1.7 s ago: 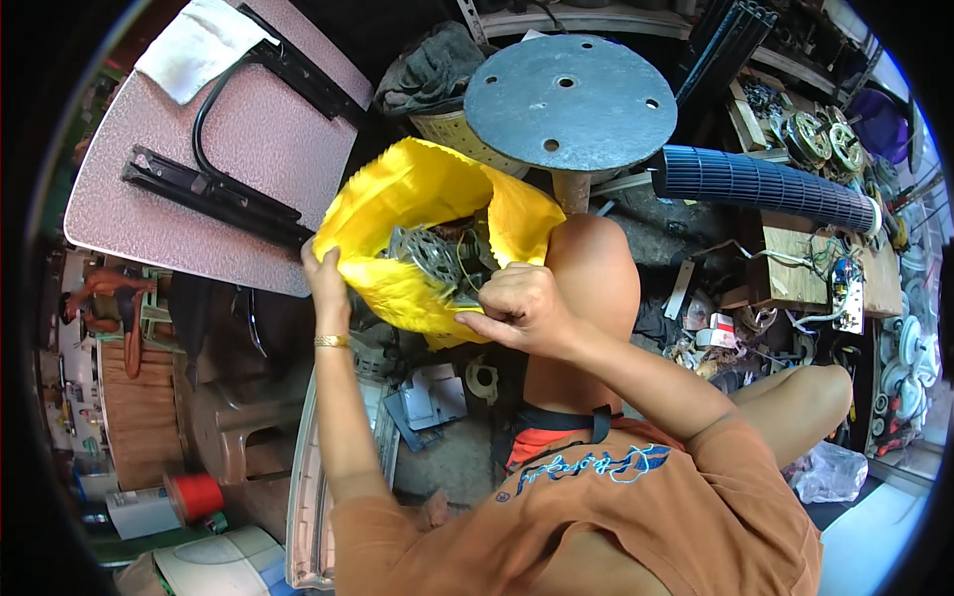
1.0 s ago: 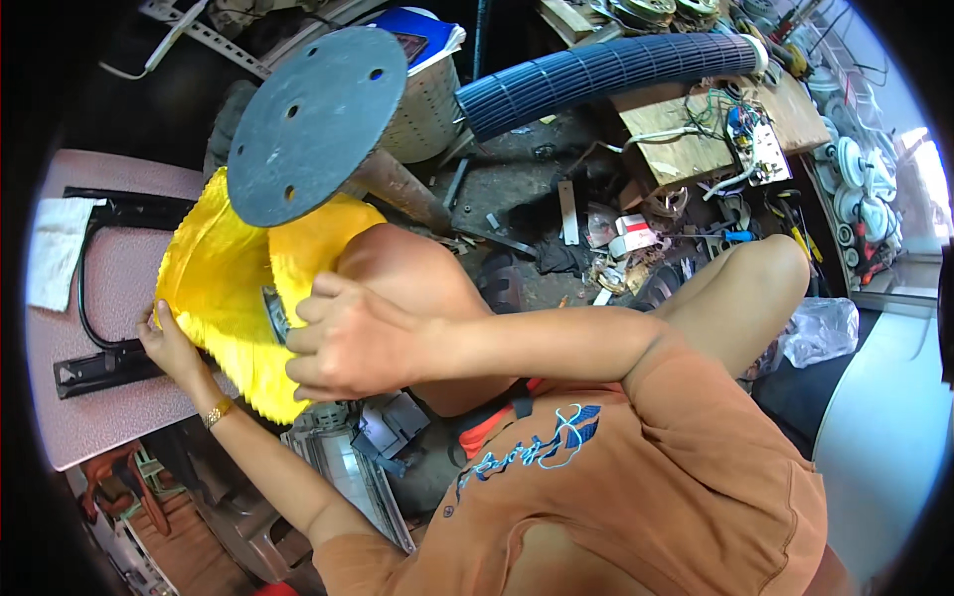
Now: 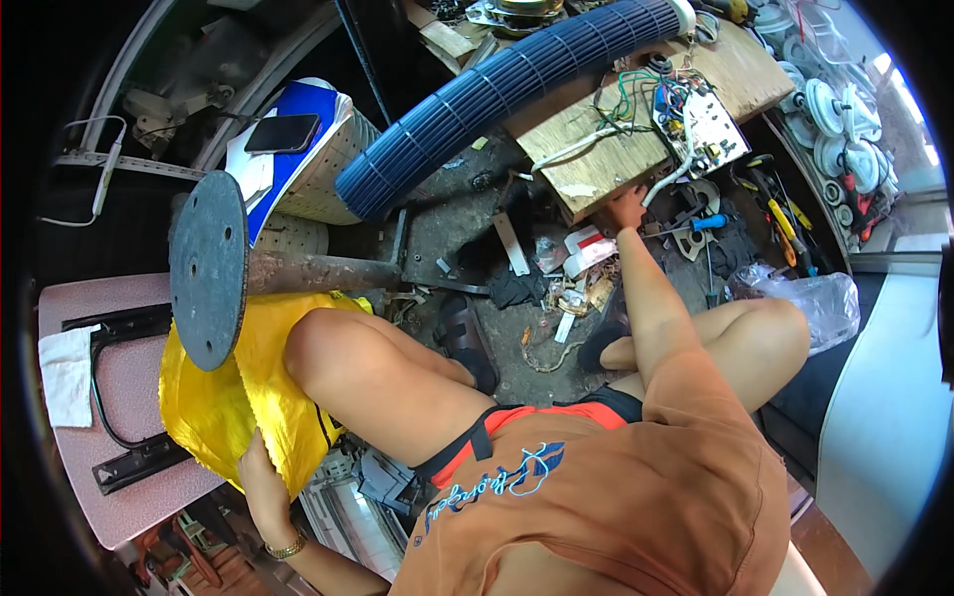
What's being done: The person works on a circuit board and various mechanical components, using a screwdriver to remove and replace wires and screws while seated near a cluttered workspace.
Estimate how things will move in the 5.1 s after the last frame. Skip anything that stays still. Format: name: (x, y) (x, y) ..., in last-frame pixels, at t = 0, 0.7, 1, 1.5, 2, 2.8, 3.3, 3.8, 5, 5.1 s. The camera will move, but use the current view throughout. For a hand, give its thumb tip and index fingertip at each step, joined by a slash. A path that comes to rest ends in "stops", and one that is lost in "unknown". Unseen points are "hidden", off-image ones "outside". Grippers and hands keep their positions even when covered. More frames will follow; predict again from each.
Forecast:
round metal motor housing: (627, 210) (630, 214) (653, 243) (539, 298) (458, 201) (402, 220) stops
left hand: (264, 462)/(258, 429) (277, 451)/(276, 438) (291, 441)/(283, 423) (299, 443)/(286, 425) (355, 426)/(325, 395) (350, 416)/(324, 387) (327, 439)/(298, 417) (347, 436)/(328, 422) (367, 383)/(345, 368) (366, 377)/(348, 362)
right hand: (597, 193)/(632, 177) (639, 200)/(654, 195) (682, 233)/(676, 222) (593, 272)/(597, 254) (503, 189)/(520, 195) (575, 251)/(590, 222) (572, 253)/(589, 224) (575, 247)/(588, 224) (503, 144)/(507, 134) (489, 139)/(495, 130)

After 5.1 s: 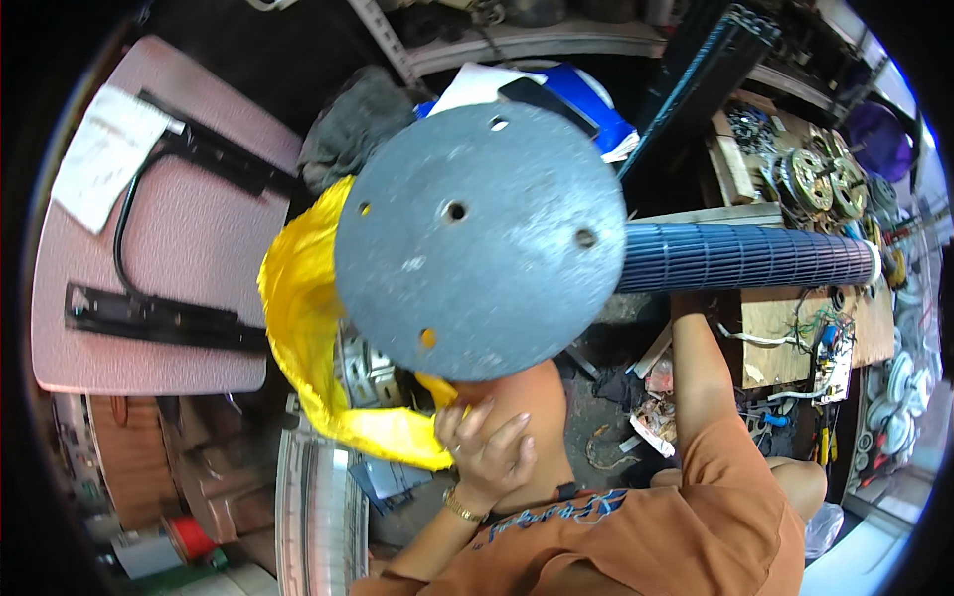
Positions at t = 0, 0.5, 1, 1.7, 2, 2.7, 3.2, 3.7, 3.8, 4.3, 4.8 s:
yellow woven sack: (328, 350) (368, 382) (368, 382) (365, 370) (360, 377) (356, 361) (377, 353) (375, 356) (381, 352) (390, 354) (388, 332)
grey sheet-metal cover: (395, 477) (395, 477) (395, 477) (395, 477) (393, 466) (144, 424) (221, 298) (293, 268) (328, 251) (349, 296) (349, 296)
left hand: (527, 439)/(525, 419) (461, 541)/(402, 557) (442, 403)/(391, 401) (401, 413)/(346, 407) (394, 476)/(358, 465) (139, 449)/(110, 411) (217, 321)/(159, 340) (299, 305)/(280, 281) (321, 298)/(321, 273) (289, 404)/(287, 390) (317, 251)/(298, 227)
right hand: (666, 251)/(672, 245) (582, 310)/(575, 303) (477, 326)/(472, 313) (434, 312)/(402, 298) (436, 336)/(411, 322) (462, 363)/(428, 351) (490, 357)/(461, 346) (474, 352)/(446, 341) (478, 351)/(448, 339) (489, 325)/(466, 307) (469, 314)/(453, 279)

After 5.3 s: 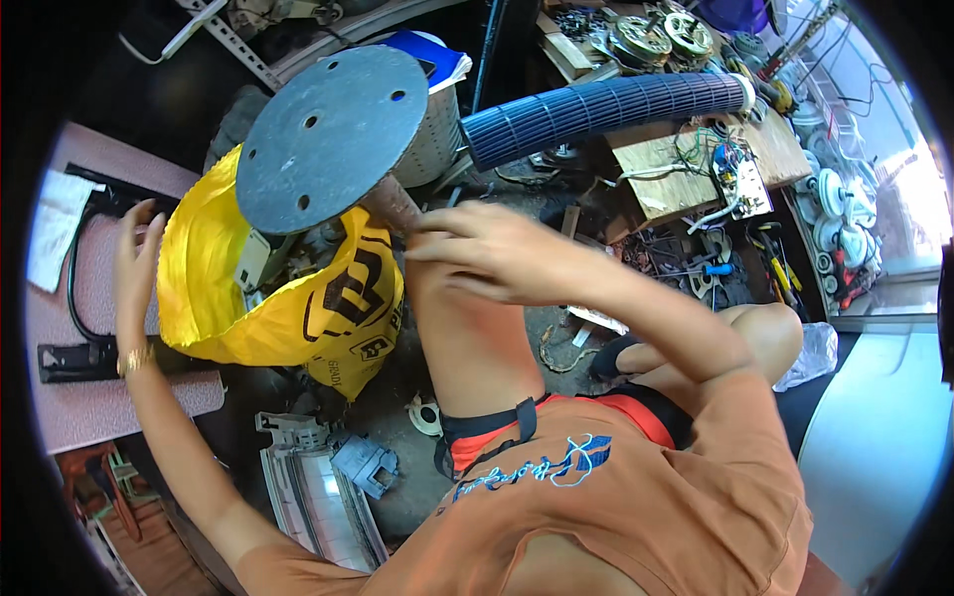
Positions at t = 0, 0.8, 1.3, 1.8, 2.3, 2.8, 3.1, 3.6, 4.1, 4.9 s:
white circuit board with wires: (739, 179) (739, 179) (739, 179) (739, 179) (729, 175) (762, 172) (744, 175) (735, 180) (738, 175) (740, 172)
long screwdriver with black and blue handle: hidden hidden hidden hidden hidden hidden hidden (728, 320) (728, 320) (706, 334)
small screwdriver with light blue handle: (717, 270) (717, 270) (717, 270) (717, 270) (717, 270) (717, 270) (717, 270) (717, 270) (709, 267) (703, 291)
left hand: (158, 221)/(152, 206) (460, 461)/(453, 453) (478, 383)/(472, 381) (466, 417)/(458, 416) (665, 225)/(663, 185) (738, 151)/(745, 139) (730, 156)/(730, 146) (723, 147)/(726, 137) (731, 142)/(732, 133) (729, 138)/(731, 136)
right hand: (451, 283)/(416, 252) (767, 255)/(762, 247) (756, 76)/(748, 72) (743, 118)/(740, 103) (739, 185)/(753, 167) (763, 191)/(761, 164) (757, 227)/(756, 217) (743, 264)/(742, 263) (713, 280)/(717, 266) (696, 338)/(703, 321)

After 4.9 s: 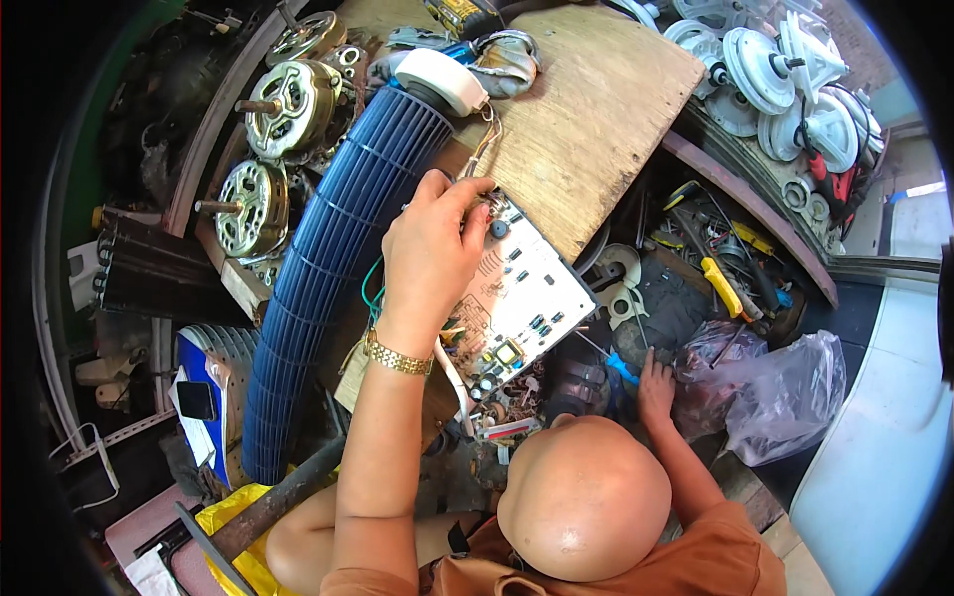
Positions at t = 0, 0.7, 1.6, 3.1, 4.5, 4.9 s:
long screwdriver with black and blue handle: (651, 390) (690, 344) (622, 239) (701, 201) (732, 237) (651, 306)
left hand: (476, 209)/(483, 190) (516, 237)/(487, 195) (527, 239)/(498, 197) (483, 202)/(469, 200) (502, 201)/(478, 200) (505, 197)/(485, 194)
right hand: (651, 381)/(654, 353) (708, 360)/(678, 308) (726, 296)/(621, 227) (728, 243)/(677, 187) (639, 325)/(597, 295) (588, 314)/(557, 292)

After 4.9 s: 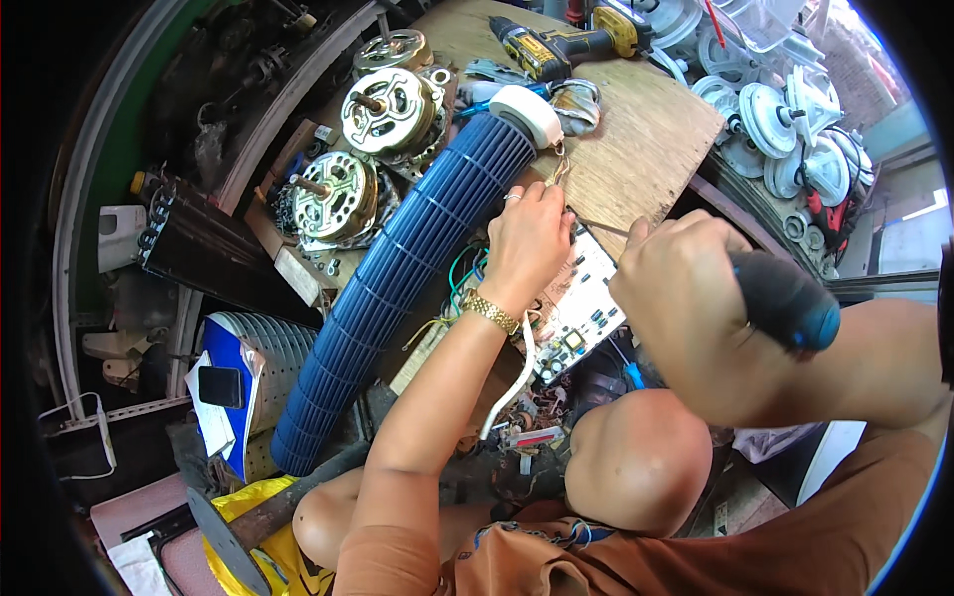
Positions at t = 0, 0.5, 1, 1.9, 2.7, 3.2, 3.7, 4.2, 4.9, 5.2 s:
white circuit board with wires: (574, 305) (581, 297) (583, 294) (599, 279) (579, 281) (579, 279) (569, 288) (579, 295) (563, 290) (559, 295)
long screwdriver with black and blue handle: (708, 276) (701, 196) (720, 230) (726, 245) (673, 158) (639, 155) stops
white sheathed cable: (522, 375) (522, 375) (522, 375) (522, 375) (522, 375) (522, 375) (505, 319) (418, 335) (387, 341) (344, 297)
left hand: (569, 217)/(553, 213) (550, 207)/(538, 214) (540, 212)/(529, 222) (539, 204)/(547, 195) (508, 277)/(506, 239) (495, 255)/(496, 234) (518, 335)/(467, 251) (411, 350)/(426, 331) (389, 353)/(390, 334) (309, 369)/(297, 342)
right hand: (662, 290)/(642, 274) (704, 198)/(685, 192) (721, 255)/(719, 249) (724, 267)/(713, 251) (662, 184)/(665, 135) (595, 238)/(592, 198) (605, 275)/(617, 247) (643, 286)/(643, 268) (631, 274)/(633, 273) (634, 273)/(645, 248)

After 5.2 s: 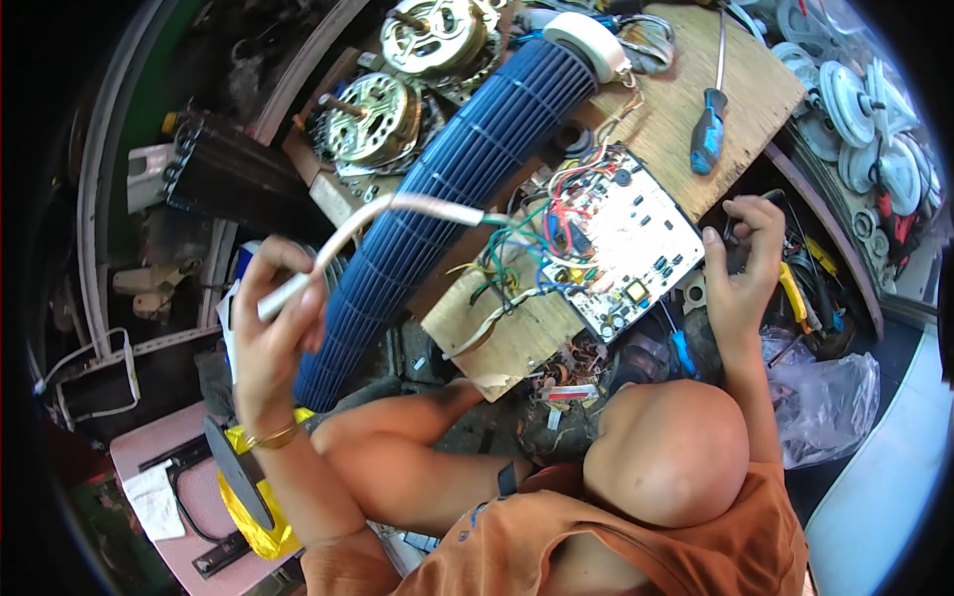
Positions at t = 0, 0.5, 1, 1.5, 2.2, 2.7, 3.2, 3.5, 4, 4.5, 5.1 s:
white circuit board with wires: (623, 241) (600, 334) (600, 334) (627, 245) (650, 256) (644, 253) (644, 249) (643, 252) (642, 250) (635, 250) (637, 257)
long screwdriver with black and blue handle: (714, 104) (714, 104) (714, 104) (714, 104) (748, 122) (824, 315) (798, 293) (783, 298) (765, 303) (741, 310) (784, 334)
white sheathed cable: (373, 212) (430, 209) (421, 184) (359, 251) (486, 294) stops
left hand: (324, 291)/(316, 261) (476, 247)/(469, 227) (438, 232)/(432, 219) (271, 232)/(257, 191) (568, 278)/(583, 254) (566, 276)/(562, 260) (578, 273)/(581, 258) (584, 269)/(582, 263) (571, 256)/(578, 255) (569, 249)/(566, 248) (557, 259)/(564, 251)
right hand: (708, 232)/(725, 207) (493, 254)/(491, 230) (528, 228)/(525, 211) (670, 263)/(680, 241) (725, 126)/(749, 100) (795, 336)/(805, 289) (796, 322)/(787, 288) (789, 313)/(763, 296) (778, 329)/(747, 301) (743, 326)/(719, 300) (761, 346)/(755, 319)

